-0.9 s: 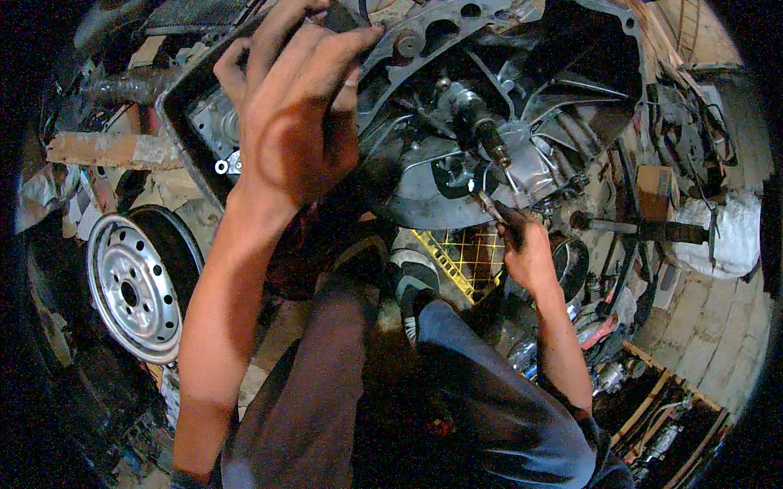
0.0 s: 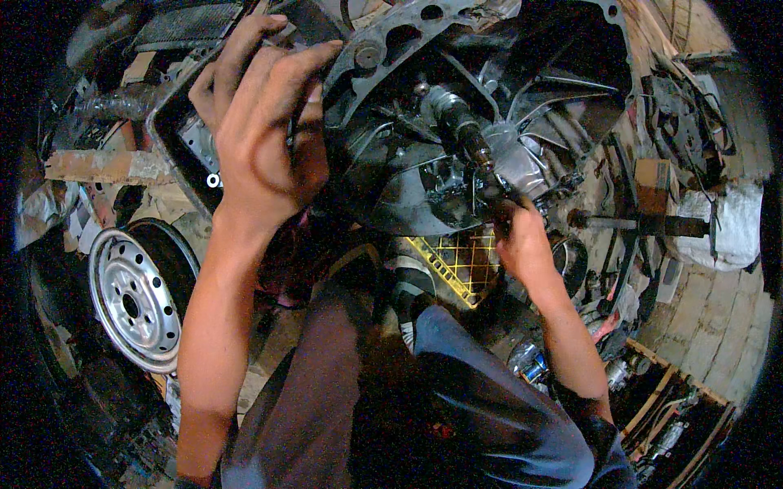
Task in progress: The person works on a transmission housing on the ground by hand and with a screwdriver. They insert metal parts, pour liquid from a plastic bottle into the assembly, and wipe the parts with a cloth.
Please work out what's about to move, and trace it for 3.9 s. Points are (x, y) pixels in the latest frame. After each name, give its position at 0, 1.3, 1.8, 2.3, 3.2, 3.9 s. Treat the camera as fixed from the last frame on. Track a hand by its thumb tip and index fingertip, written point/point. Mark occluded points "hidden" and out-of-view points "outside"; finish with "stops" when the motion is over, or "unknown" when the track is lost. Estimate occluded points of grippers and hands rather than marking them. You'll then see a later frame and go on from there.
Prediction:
small cleaning brush: (499, 208) (519, 145) (520, 154) (509, 198) (483, 111) (493, 101)
right hand: (506, 227)/(501, 207) (524, 176)/(520, 141) (550, 189)/(541, 155) (524, 218)/(522, 191) (503, 138)/(490, 112) (521, 149)/(515, 117)

